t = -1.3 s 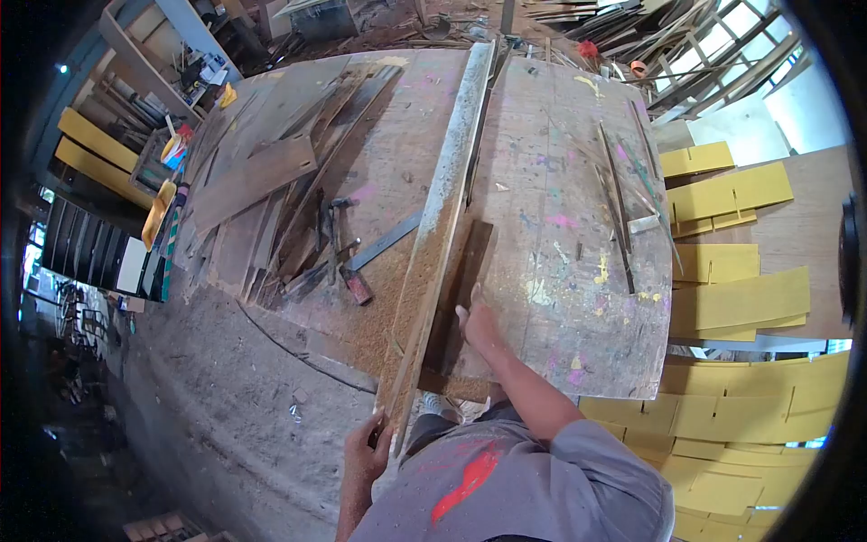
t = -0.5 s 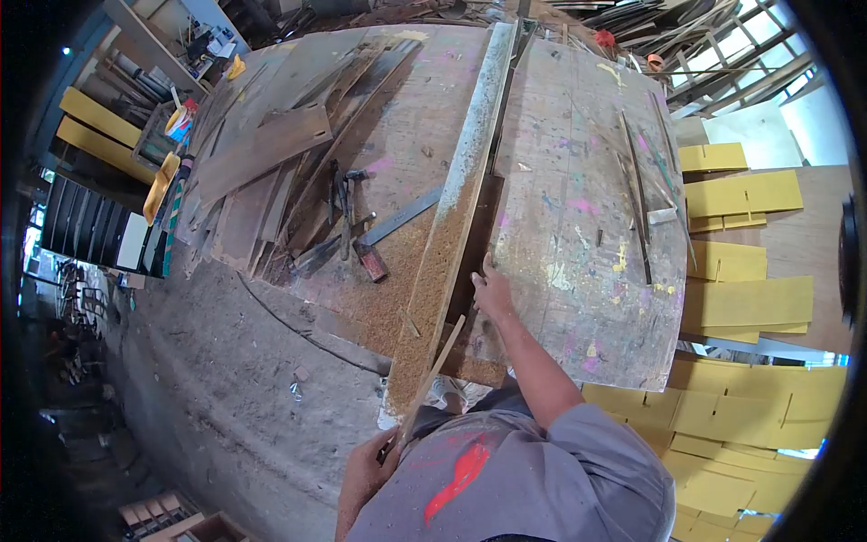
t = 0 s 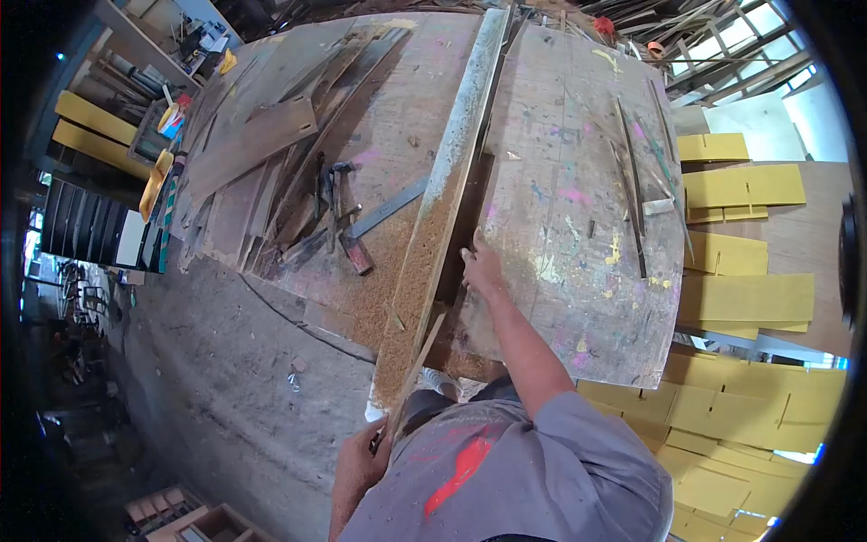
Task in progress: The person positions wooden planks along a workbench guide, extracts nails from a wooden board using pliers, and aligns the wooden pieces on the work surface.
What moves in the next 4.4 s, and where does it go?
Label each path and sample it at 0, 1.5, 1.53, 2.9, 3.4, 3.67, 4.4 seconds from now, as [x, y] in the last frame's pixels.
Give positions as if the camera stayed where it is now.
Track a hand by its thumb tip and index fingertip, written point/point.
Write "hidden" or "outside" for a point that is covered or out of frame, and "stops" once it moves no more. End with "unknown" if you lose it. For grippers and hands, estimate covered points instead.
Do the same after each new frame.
narrow dark wooden strip: [466, 228] [474, 194] [474, 193] [483, 163] [488, 157] [480, 155] [486, 146]
light wooden push stick: [413, 373] [428, 333] [428, 332] [450, 282] [457, 269] [463, 266] [464, 239]
left hand: [390, 441]/[385, 420] [420, 397]/[410, 379] [421, 396]/[411, 378] [442, 353]/[430, 338] [455, 343]/[441, 329] [465, 337]/[452, 324] [470, 309]/[455, 293]
right hand: [463, 252]/[480, 228] [473, 212]/[487, 188] [473, 211]/[487, 188] [474, 209]/[483, 196] [542, 133]/[544, 129] [511, 103]/[513, 97] [507, 90]/[514, 83]

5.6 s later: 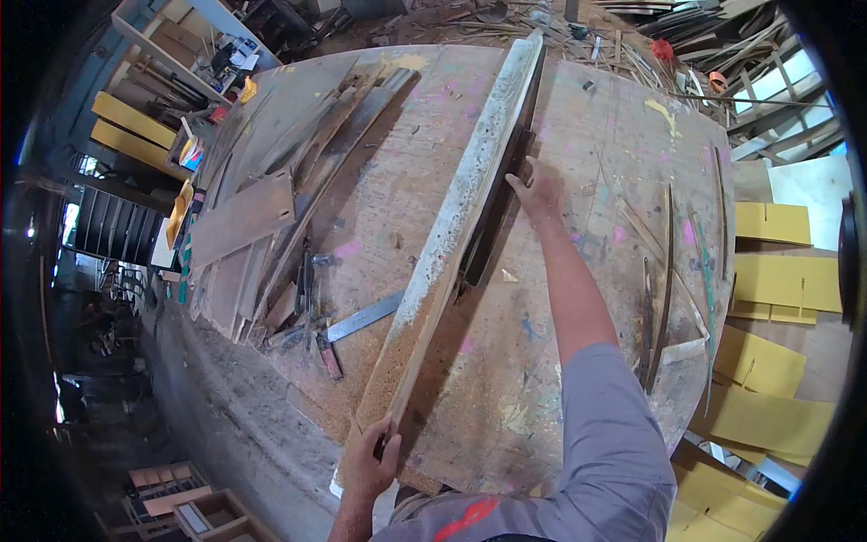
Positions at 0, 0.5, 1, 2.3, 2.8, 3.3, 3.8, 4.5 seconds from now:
narrow dark wooden strip: [500, 207] [548, 199] [505, 408] [431, 362] [436, 348] [446, 328] [451, 313] [461, 287]
light wooden push stick: [419, 359] [411, 385] [390, 420] [339, 478] [348, 486] [362, 474] [366, 467] [380, 448]
left hand: [397, 440]/[388, 421] [391, 477]/[382, 459] [369, 488]/[362, 470] [314, 517]/[314, 504] [327, 521]/[326, 506] [341, 514]/[340, 499] [348, 509]/[347, 494] [363, 496]/[359, 480]
right hand: [512, 176]/[529, 157] [542, 172]/[557, 159] [499, 399]/[530, 374] [420, 401]/[426, 385] [425, 385]/[427, 375] [432, 367]/[442, 348] [428, 373]/[443, 354] [438, 352]/[449, 333]

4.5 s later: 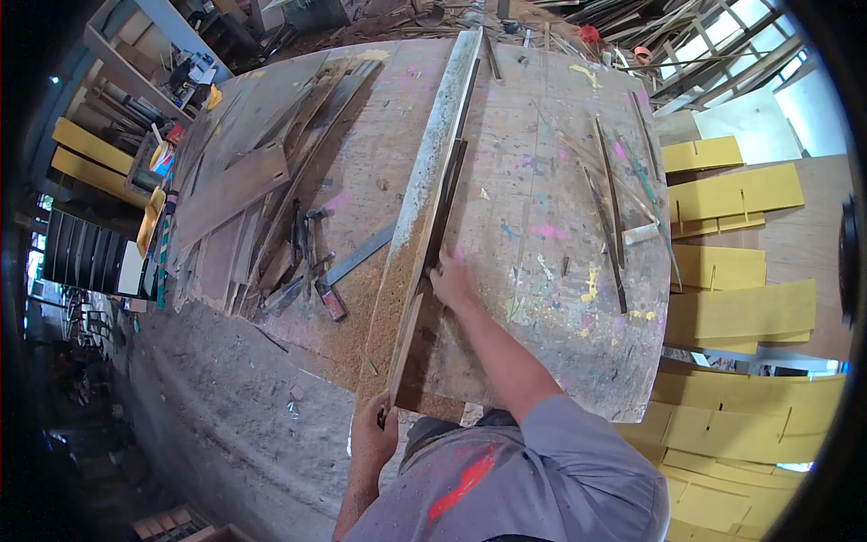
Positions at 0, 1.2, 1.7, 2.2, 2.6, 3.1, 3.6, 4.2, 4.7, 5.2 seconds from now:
narrow dark wooden strip: [446, 206] [448, 185] [450, 179] [456, 162] [462, 149] [459, 152] [515, 125] [607, 182] [614, 234] [611, 256]
light wooden push stick: [404, 350] [420, 317] [423, 308] [430, 281] [434, 267] [409, 245] [401, 309] [446, 320] [444, 318] [451, 314]
left hand: [395, 410]/[387, 395] [423, 377]/[412, 363] [427, 363]/[412, 348] [435, 331]/[422, 316] [440, 311]/[426, 296] [425, 306]/[409, 294] [420, 375]/[405, 363] [449, 377]/[439, 360] [442, 392]/[432, 374] [456, 384]/[448, 365]
right hand: [435, 263]/[442, 244] [463, 123]/[490, 102] [463, 121]/[489, 101] [469, 122]/[491, 103] [481, 104]/[491, 98] [471, 116]/[492, 102] [508, 124]/[516, 123] [612, 186]/[620, 183] [614, 220]/[623, 220] [622, 269]/[621, 272]

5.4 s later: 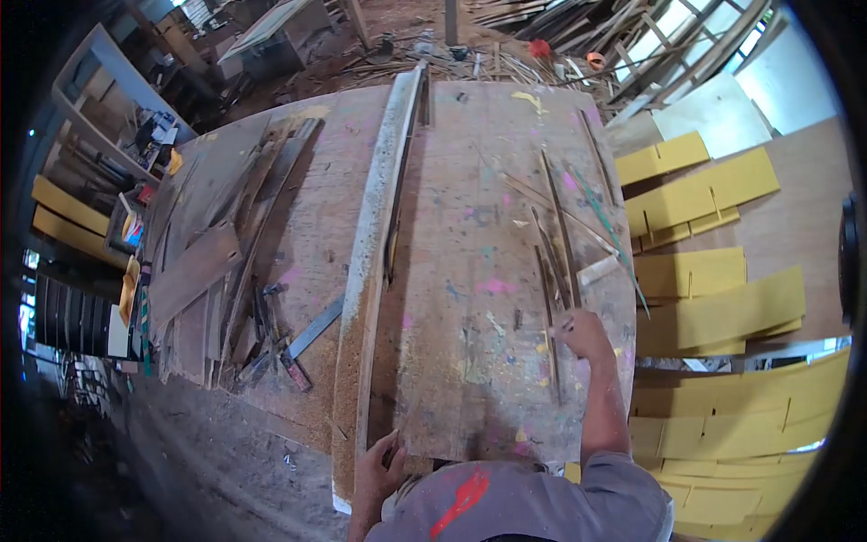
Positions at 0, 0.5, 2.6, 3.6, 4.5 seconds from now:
light wooden push stick: [402, 386] [406, 398] [306, 360] stops
wide brown slotted board: [194, 274] [194, 274] hidden [407, 447] [622, 465]
right hand: [554, 330]/[564, 327] [403, 190]/[410, 191] unknown

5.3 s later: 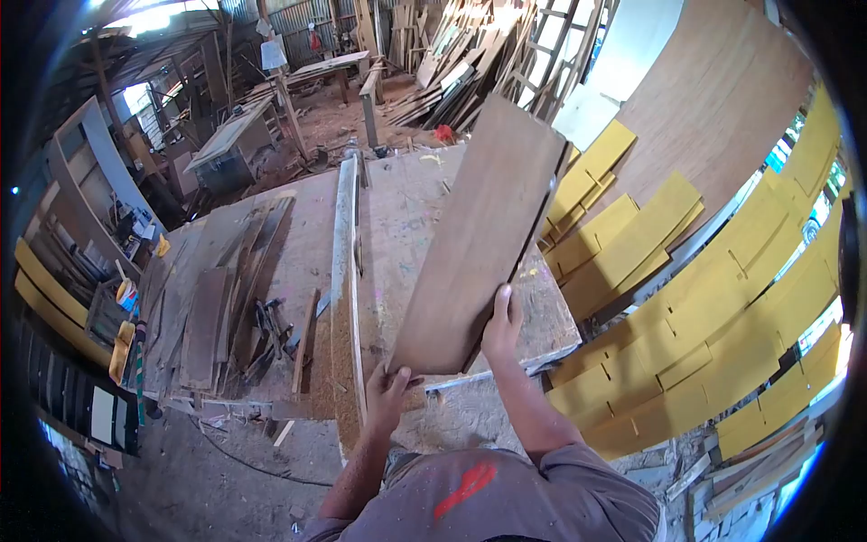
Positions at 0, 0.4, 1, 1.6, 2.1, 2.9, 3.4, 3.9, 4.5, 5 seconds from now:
wide brown slotted board: [477, 241] [451, 310] [390, 367] [384, 364] [380, 346] [383, 312] [378, 294] [371, 277] hidden hidden
left hand: [406, 370]/[406, 356] [425, 420]/[424, 411] [384, 446]/[388, 443] [390, 442]/[388, 437] [391, 426]/[387, 422] [403, 426]/[402, 424] [392, 419]/[392, 414] [370, 381]/[370, 377] [369, 375]/[369, 371] [376, 363]/[374, 362]
right hand: [504, 287]/[490, 289] [481, 333]/[480, 346] [406, 385]/[424, 356] [419, 439]/[404, 395] [413, 416]/[402, 378] [403, 379]/[398, 341] [399, 356]/[394, 319] [397, 337]/[390, 302] unknown

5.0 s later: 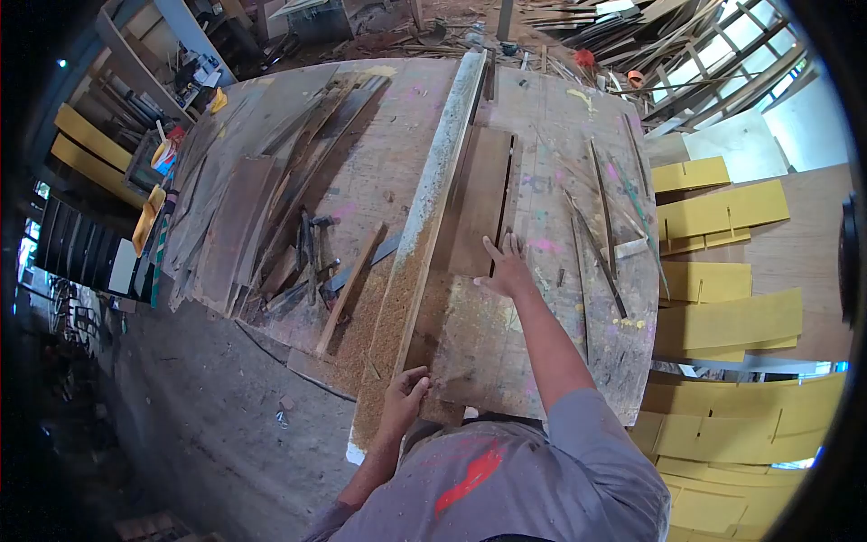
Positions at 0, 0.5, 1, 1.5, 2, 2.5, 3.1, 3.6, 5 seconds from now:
wide brown slotted board: hidden [484, 183] [490, 161] [491, 149] [525, 145] [534, 141] [524, 246] [449, 346] [452, 318]
left hand: [426, 381]/[424, 370] [438, 351]/[434, 342] [440, 340]/[437, 331] [443, 342]/[440, 335] [487, 339]/[481, 329] [540, 204]/[530, 195] [478, 318]/[475, 316] [423, 440]/[408, 423] [431, 386]/[438, 394]

